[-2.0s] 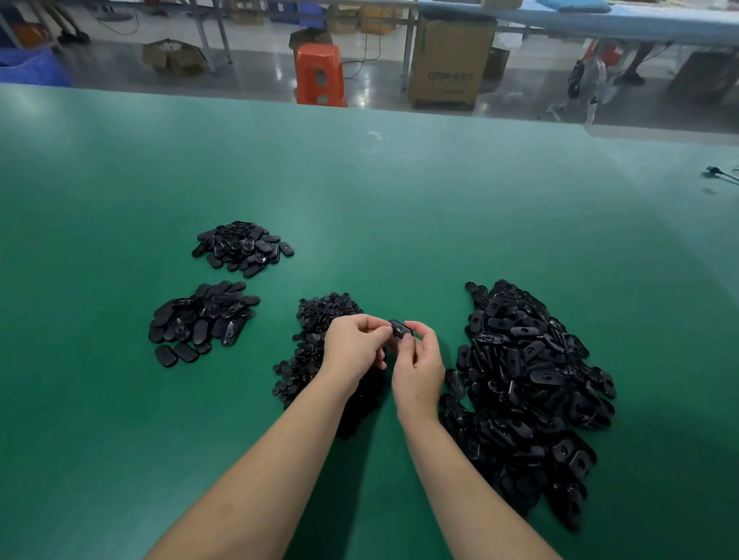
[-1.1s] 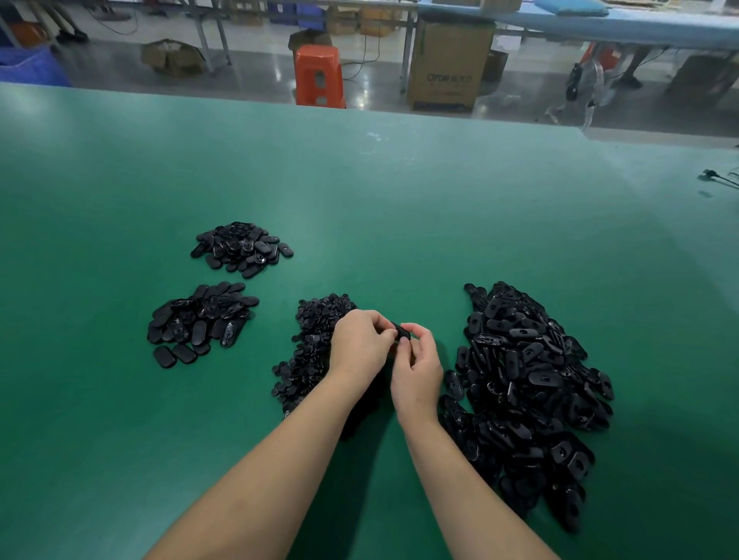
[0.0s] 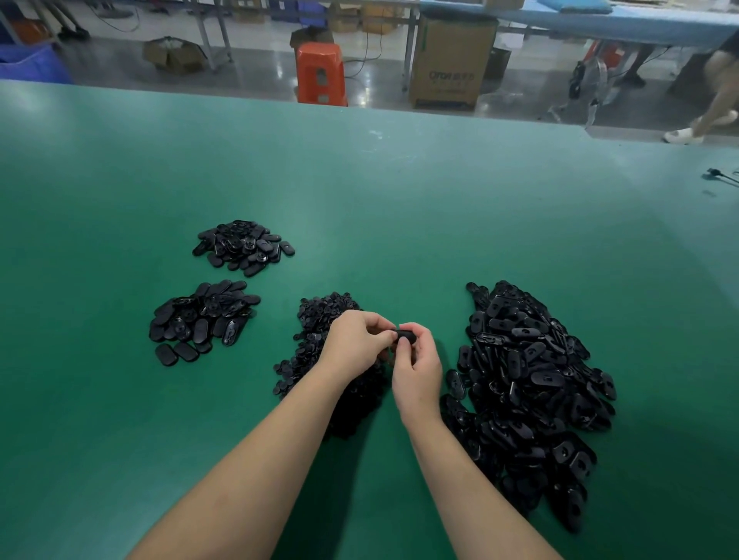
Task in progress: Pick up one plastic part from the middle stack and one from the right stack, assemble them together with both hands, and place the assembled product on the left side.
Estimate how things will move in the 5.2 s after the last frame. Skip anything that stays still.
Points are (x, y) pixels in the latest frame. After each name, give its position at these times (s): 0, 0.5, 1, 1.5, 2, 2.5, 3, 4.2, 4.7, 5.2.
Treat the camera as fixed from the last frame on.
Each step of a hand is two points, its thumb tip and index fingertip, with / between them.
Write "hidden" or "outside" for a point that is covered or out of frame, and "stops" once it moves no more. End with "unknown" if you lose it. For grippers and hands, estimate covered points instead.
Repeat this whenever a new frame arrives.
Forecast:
black oval plastic shell: (404, 335) (405, 336) (406, 336) (404, 337) (327, 306) (215, 315) hidden hidden hidden hidden
black oval plastic shell: hidden hidden hidden hidden hidden hidden hidden (411, 310) (414, 328) (400, 334)
left hand: (392, 334)/(396, 333) (392, 338)/(392, 341) (394, 335)/(394, 340) (389, 336)/(393, 342) (331, 311)/(331, 312) (217, 317)/(216, 306) (266, 334)/(271, 338) (262, 333)/(269, 340) (263, 330)/(269, 339) (292, 338)/(297, 332)
right hand: (403, 342)/(397, 331) (403, 342)/(397, 333) (404, 341)/(398, 331) (400, 340)/(396, 333) (405, 335)/(403, 324) (398, 337)/(396, 330) (394, 338)/(387, 337) (405, 315)/(404, 309) (424, 337)/(413, 327) (413, 336)/(406, 325)

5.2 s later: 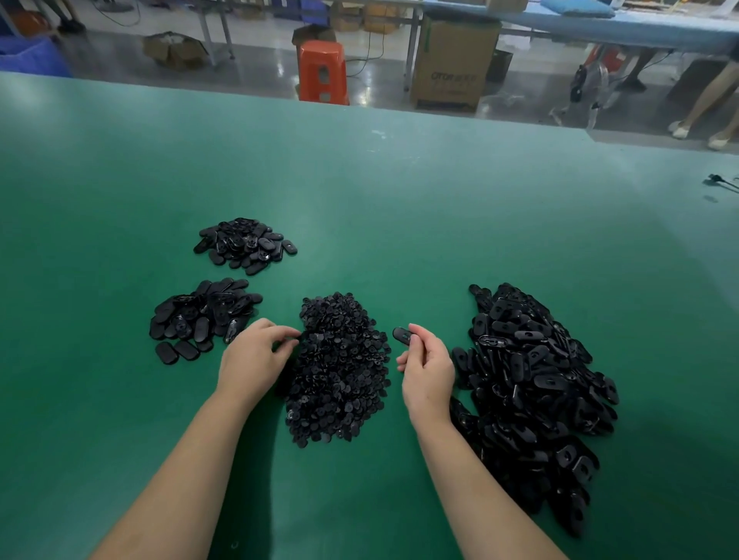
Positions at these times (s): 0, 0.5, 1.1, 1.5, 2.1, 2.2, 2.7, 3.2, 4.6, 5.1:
black oval plastic shell: (403, 336) (407, 333) (407, 333) (405, 334) (406, 333) (407, 332) (407, 336) (408, 337) (408, 339) (295, 301)
small black plastic button: hidden hidden (340, 317) (373, 324) hidden hidden hidden hidden hidden hidden
left hand: (295, 338)/(299, 332) (293, 332)/(296, 333) (334, 317)/(339, 324) (364, 327)/(371, 326) (387, 333)/(396, 334) (388, 334)/(397, 336) (397, 332)/(402, 333) (395, 340)/(399, 336) (395, 336)/(401, 338) (289, 308)/(289, 310)

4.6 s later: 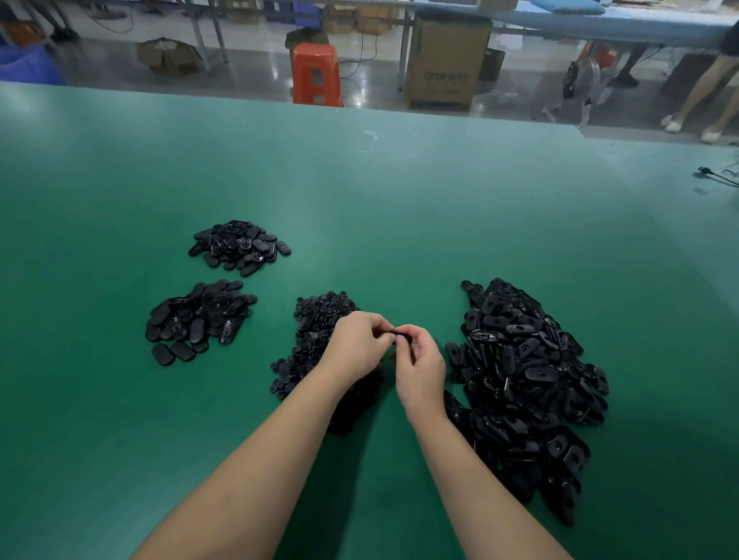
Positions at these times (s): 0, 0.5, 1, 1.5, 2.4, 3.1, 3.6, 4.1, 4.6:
black oval plastic shell: (400, 335) (287, 300) (170, 300) stops
small black plastic button: hidden hidden hidden hidden (445, 376) (445, 376) (414, 351) (379, 324) (373, 322)
left hand: (387, 332)/(393, 334) (282, 308)/(282, 309) (180, 315)/(183, 309) (257, 333)/(263, 333) (259, 335)/(266, 344) (260, 334)/(265, 342) (258, 334)/(265, 342) (330, 331)/(334, 320) (367, 328)/(374, 321)
right hand: (399, 339)/(395, 334) (403, 336)/(397, 331) (400, 339)/(394, 335) (391, 341)/(382, 341) (443, 356)/(448, 336) (434, 339)/(441, 335) (441, 376)/(454, 372) (376, 328)/(381, 337) (373, 324)/(370, 331)

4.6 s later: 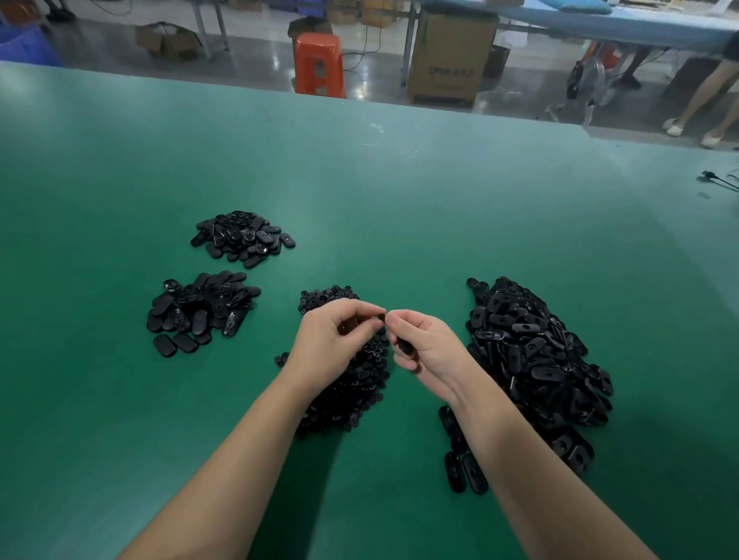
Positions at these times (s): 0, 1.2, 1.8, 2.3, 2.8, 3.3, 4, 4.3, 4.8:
black oval plastic shell: (405, 346) (390, 322) (396, 332) (397, 324) (392, 327) (400, 332) (402, 336) (403, 336) (395, 337)
left hand: (376, 323)/(383, 316) (373, 316)/(377, 316) (385, 327)/(386, 324) (382, 324)/(383, 326) (384, 325)/(380, 319) (386, 330)/(390, 330) (390, 339)/(388, 341) (391, 339)/(392, 341) (385, 341)/(388, 340)
right hand: (382, 319)/(379, 327) (386, 335)/(391, 309) (402, 320)/(399, 320) (404, 327)/(398, 321) (400, 334)/(394, 325) (394, 336)/(390, 325) (400, 340)/(394, 329) stops

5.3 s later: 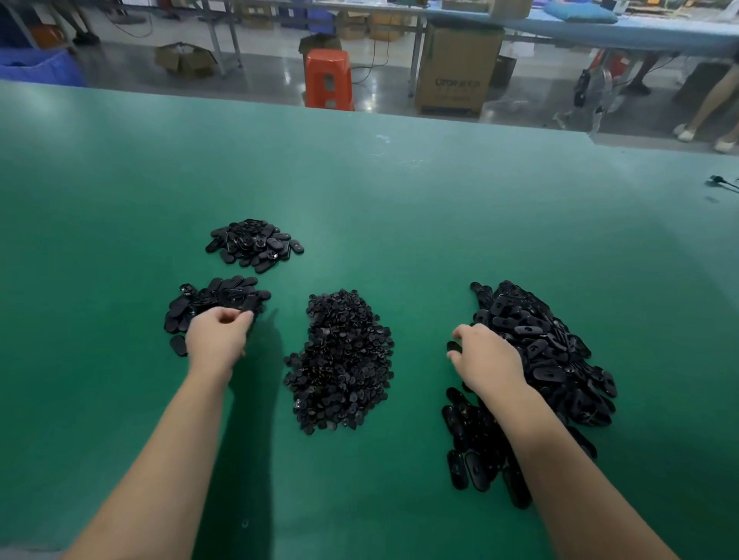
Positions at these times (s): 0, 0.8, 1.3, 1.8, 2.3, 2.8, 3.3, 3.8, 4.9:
black oval plastic shell: (248, 306) (237, 309) (227, 320) stops
black oval plastic shell: (454, 346) (441, 330) (408, 336) (399, 341) (418, 346) (406, 340) (405, 342) (400, 346) (376, 328)
small black plastic button: hidden hidden hidden hidden hidden hidden hidden (337, 317) (360, 321)
left hand: (247, 312)/(247, 320) (242, 309)/(248, 304) (378, 328)/(384, 326) (393, 327)/(398, 331) (315, 319)/(324, 322) (314, 339)/(307, 343) (311, 343)/(306, 346) (337, 325)/(342, 314) (356, 324)/(358, 322)
right hand: (451, 345)/(458, 334) (439, 331)/(440, 331) (415, 337)/(414, 320) (398, 346)/(396, 326) (427, 340)/(425, 337) (416, 334)/(416, 334) (415, 337)/(416, 338) (413, 344)/(412, 339) (386, 332)/(379, 322)

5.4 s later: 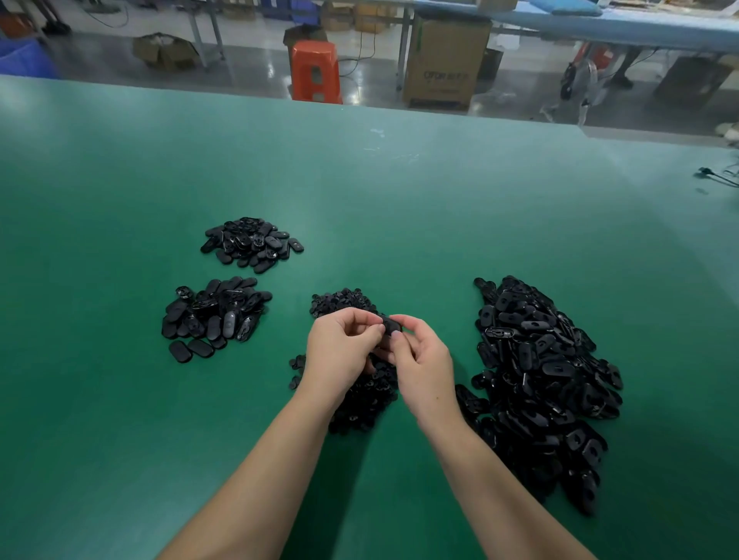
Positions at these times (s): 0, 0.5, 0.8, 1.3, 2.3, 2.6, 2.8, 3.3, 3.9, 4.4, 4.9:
black oval plastic shell: (391, 327) (393, 329) (394, 332) (394, 336) (269, 303) (220, 308) (210, 313) (214, 328) stops
black oval plastic shell: hidden hidden hidden hidden hidden hidden hidden (437, 328) (417, 325) (419, 327) (410, 327)
small black plastic button: hidden hidden hidden hidden hidden hidden hidden hidden hidden (322, 332) (374, 323)
left hand: (377, 326)/(380, 327) (389, 334)/(386, 317) (385, 336)/(385, 325) (383, 339)/(381, 342) (267, 313)/(270, 315) (221, 319)/(214, 309) (218, 317)/(208, 302) (300, 332)/(305, 331) (313, 345)/(306, 350) (320, 334)/(316, 342) (370, 332)/(376, 323)
right hand: (395, 335)/(386, 321) (397, 340)/(391, 329) (394, 335)/(391, 330) (391, 339)/(384, 334) (458, 340)/(462, 330) (479, 345)/(484, 334) (482, 344)/(482, 334) (437, 318)/(437, 317) (423, 333)/(422, 321) (423, 338)/(419, 330) (413, 336)/(410, 326)

